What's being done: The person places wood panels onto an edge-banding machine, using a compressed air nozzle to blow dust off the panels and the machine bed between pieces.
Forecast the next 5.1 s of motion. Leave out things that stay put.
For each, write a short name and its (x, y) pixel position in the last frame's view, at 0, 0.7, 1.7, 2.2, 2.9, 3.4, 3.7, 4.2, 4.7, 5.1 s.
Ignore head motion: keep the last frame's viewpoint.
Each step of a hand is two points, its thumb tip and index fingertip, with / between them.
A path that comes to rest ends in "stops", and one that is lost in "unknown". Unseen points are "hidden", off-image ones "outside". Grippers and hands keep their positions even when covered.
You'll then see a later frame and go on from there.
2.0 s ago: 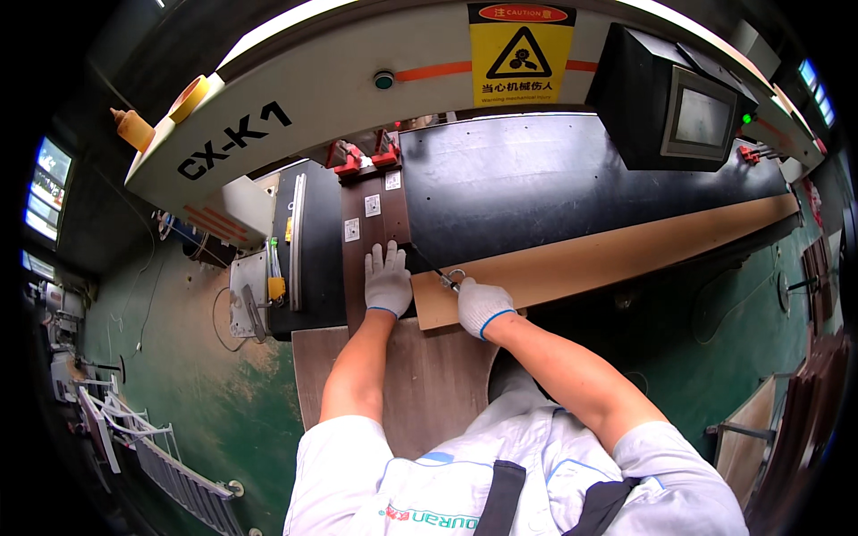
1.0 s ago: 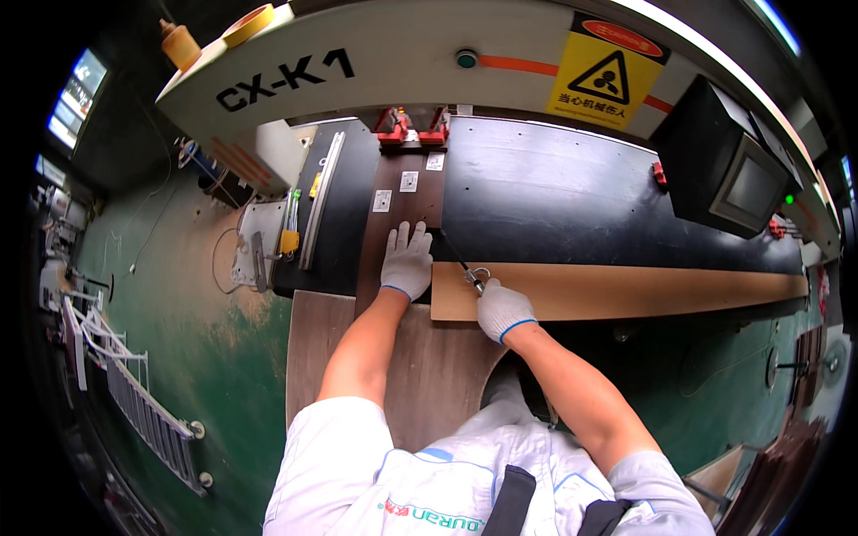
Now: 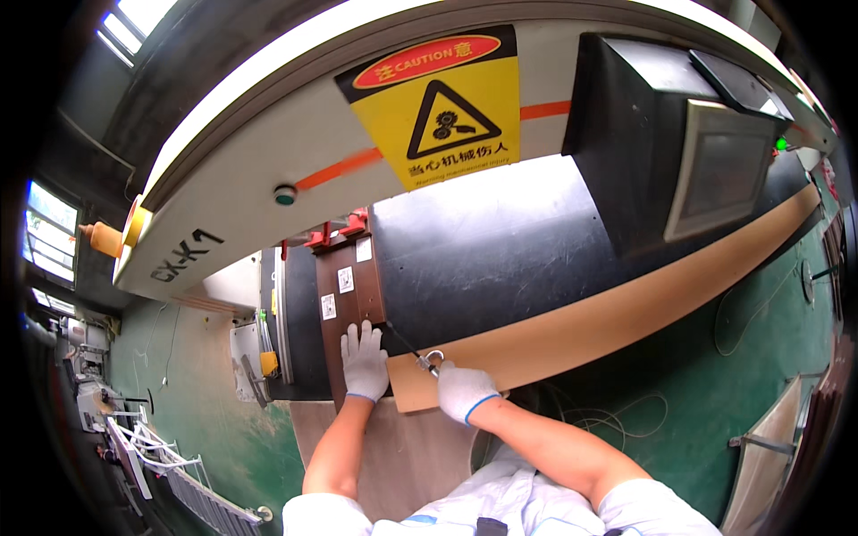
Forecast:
compressed air gun: (429, 362) (469, 329) (483, 313) (517, 382) (589, 370) (558, 388) (580, 348) (599, 346) (610, 343) (643, 337)
small brown panel: (341, 243) (341, 243) (338, 252) (372, 436) (376, 481) (355, 477) (344, 496) (355, 522) stops
medium brown panel: (366, 264) (366, 264) (364, 289) (411, 479) (415, 493) (415, 493) (415, 493) (420, 490) (422, 453) (442, 311)
long brown panel: (347, 288) (347, 288) (343, 312) (392, 497) (399, 524) stops
longest brown panel: (328, 312) (328, 312) (325, 342) (378, 516) (374, 506) stops
left hand: (382, 355)/(376, 332) (372, 361)/(370, 336) (386, 332)/(333, 304) (431, 494)/(368, 478) (376, 482)/(366, 487) (386, 450)/(343, 468) (368, 491)/(334, 483) (469, 486)/(424, 485) (458, 478)/(418, 471) (458, 336)/(425, 323)
right hand: (447, 381)/(452, 376) (480, 345)/(491, 348) (488, 336)/(503, 337) (537, 390)/(548, 370) (607, 386)/(614, 372) (574, 404)/(584, 390) (579, 367)/(593, 367) (596, 363)/(606, 368) (611, 366)/(617, 363) (644, 358)/(649, 356)

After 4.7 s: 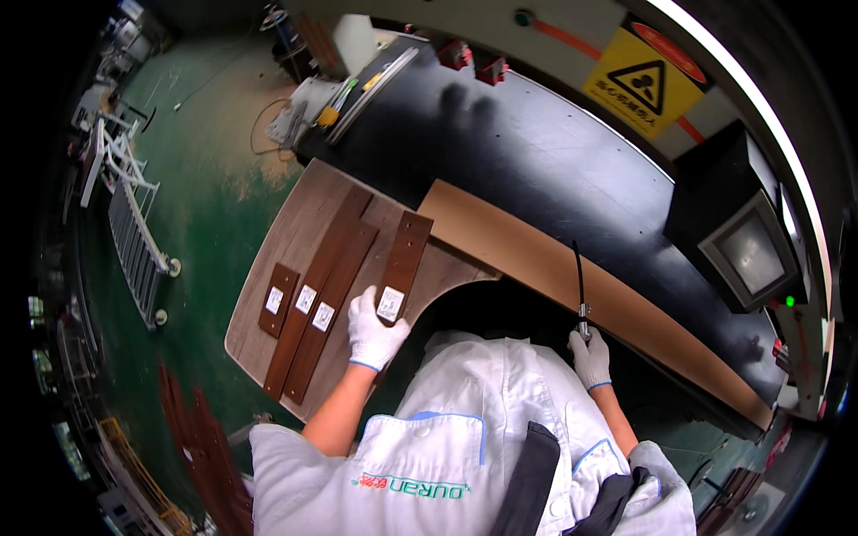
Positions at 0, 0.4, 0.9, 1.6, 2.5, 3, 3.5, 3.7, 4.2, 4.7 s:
compressed air gun: (585, 318) (604, 339) (618, 327) (614, 282) (607, 330) (658, 356) (657, 311) (665, 324) (663, 337) (649, 329)
medium brown panel: (404, 268) (517, 180) (543, 202) (562, 232) stops
long brown panel: (323, 316) (323, 316) (323, 316) (321, 321) (538, 216) (647, 275) (655, 282) (651, 285) (683, 304) (678, 320)
left hand: (400, 320)/(373, 289) (498, 211)/(480, 184) (527, 211)/(526, 211) (368, 291)/(348, 275) (512, 196)/(507, 200) (626, 291)/(616, 280) (540, 292)/(539, 290) (517, 272)/(513, 265) (598, 271)/(596, 261) (452, 197)/(435, 174)
right hand: (573, 333)/(576, 337) (594, 353)/(597, 357) (609, 341)/(610, 341) (603, 299)/(607, 303) (601, 346)/(605, 340) (654, 364)/(655, 366) (660, 328)/(663, 330) (667, 335)/(670, 335) (663, 347)/(664, 349) (643, 340)/(649, 338)

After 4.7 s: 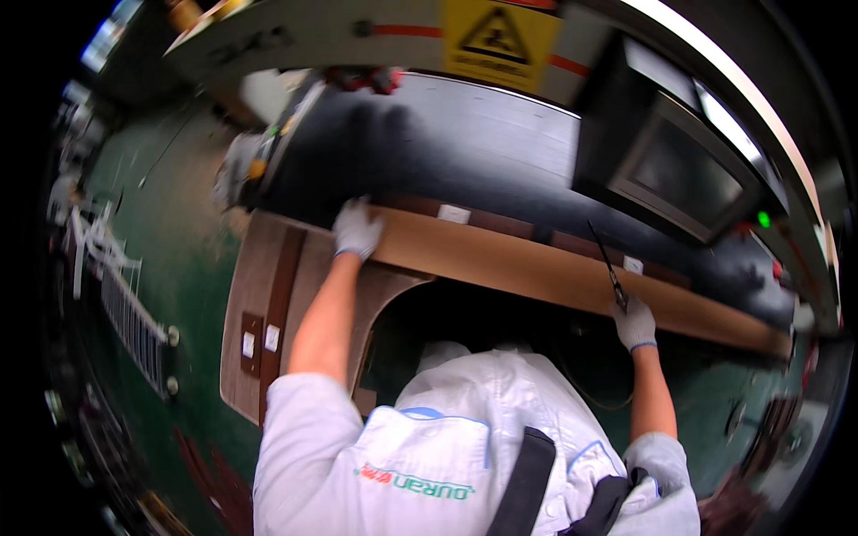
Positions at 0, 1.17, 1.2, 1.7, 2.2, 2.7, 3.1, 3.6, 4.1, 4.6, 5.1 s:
compressed air gun: (619, 293) (540, 247) (535, 250) (504, 226) (619, 285) (648, 307) (646, 340) (672, 348) (661, 344) (692, 313) hidden
long tan board: (590, 284) (590, 285) (590, 285) (590, 285) (590, 285) (590, 285) (590, 285) (628, 304) (630, 296) (593, 288) (551, 167)
medium brown panel: (454, 216) (454, 216) (454, 216) (509, 225) (642, 268) (642, 268) (642, 268) (642, 268) (642, 268) (623, 260) hidden
long brown panel: (631, 265) (631, 265) (631, 265) (631, 265) (631, 265) (631, 265) (631, 265) (631, 265) (631, 265) (727, 287) hidden
longest brown panel: (272, 336) (289, 328) (288, 325) (277, 247) (411, 193) (492, 198) (482, 215) (494, 220) (494, 220) (453, 214) hidden
left hand: (384, 213)/(365, 196) (306, 350)/(285, 340) (306, 347)/(285, 338) (304, 239)/(290, 243) (417, 186)/(405, 201) (481, 212)/(479, 204) (477, 239)/(483, 217) (507, 297)/(528, 242) (541, 312)/(547, 257) (556, 300)/(553, 249) (523, 192)/(517, 147)
right hand: (615, 306)/(623, 302) (535, 264)/(546, 255) (530, 266)/(541, 255) (527, 237)/(529, 236) (628, 292)/(628, 294) (647, 317)/(650, 321) (634, 347)/(633, 357) (658, 370)/(657, 376) (667, 362)/(668, 368) (680, 320)/(690, 312) (672, 259)/(678, 258)

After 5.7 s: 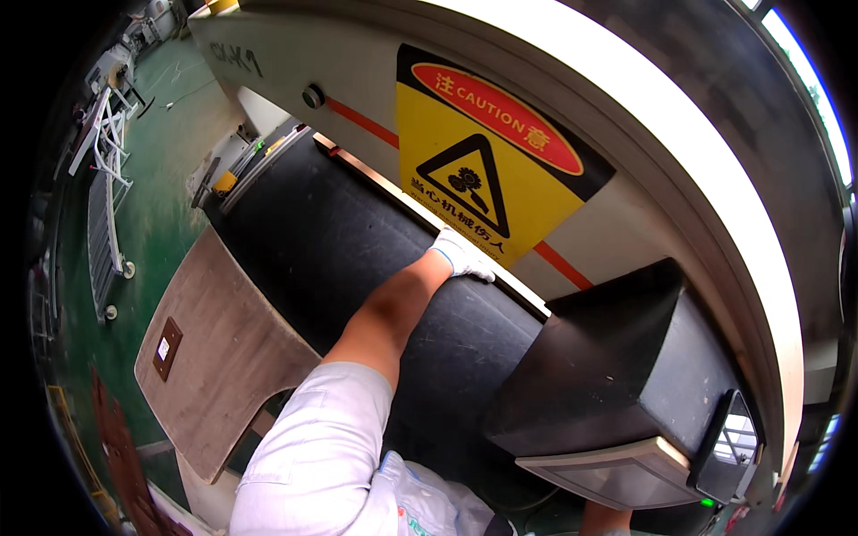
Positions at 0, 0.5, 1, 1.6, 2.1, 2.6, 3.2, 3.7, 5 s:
compressed air gun: hidden hidden (537, 385) (539, 373) (535, 364) (452, 383) (651, 496) (600, 481) (319, 498)
long tan board: (516, 288) (498, 297) stops
left hand: (492, 279)/(490, 248) (470, 300)/(454, 268) (368, 165)/(336, 118) (347, 143)/(327, 91) unknown
right hand: (627, 405)/(625, 408) (574, 427)/(567, 434) (530, 390)/(513, 411) (527, 373)/(516, 385) (519, 360)/(507, 372) (432, 401)/(434, 407) (643, 496)/(634, 496) (582, 485)/(582, 482) (340, 508)/(343, 495)

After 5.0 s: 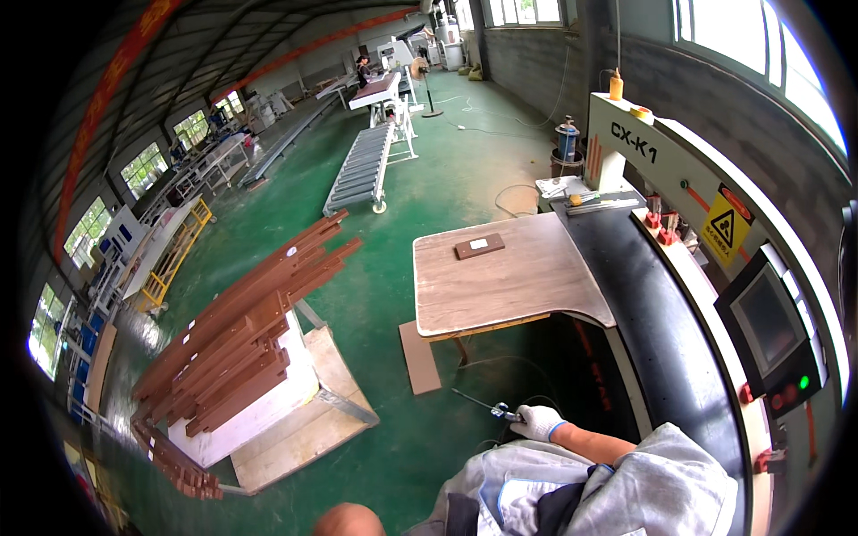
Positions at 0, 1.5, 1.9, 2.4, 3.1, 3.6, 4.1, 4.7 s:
compressed air gun: (503, 411) (509, 293) stops
left hand: outside (486, 502)/(486, 505) (476, 500)/(473, 503) (480, 487)/(479, 493) (482, 487)/(481, 493) (486, 487)/(484, 493) (476, 490)/(477, 493) (478, 488)/(478, 492)
right hand: (514, 428)/(522, 422) (506, 291)/(508, 305) (504, 293)/(508, 303) (507, 290)/(510, 304) (507, 291)/(510, 306) stops

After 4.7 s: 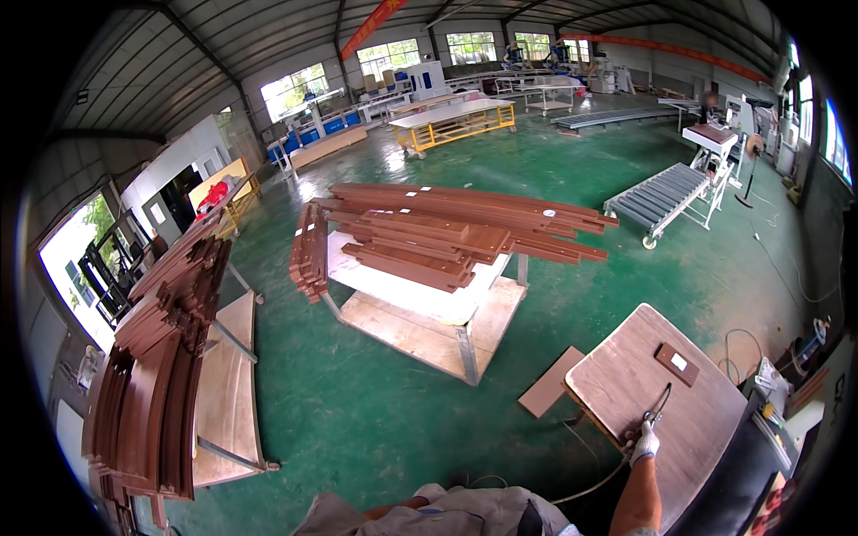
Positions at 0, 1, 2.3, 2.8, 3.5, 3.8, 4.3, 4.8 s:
compressed air gun: (650, 419) (654, 419) outside outside outside outside outside outside
left hand: (449, 496)/(445, 497) (443, 477)/(441, 479) (419, 460)/(421, 460) outside (433, 471)/(431, 469) (434, 482)/(434, 481) (442, 471)/(441, 471) (455, 507)/(452, 507)
right hand: (647, 420)/(638, 431) (654, 417)/(644, 430) outside outside outside outside outside outside

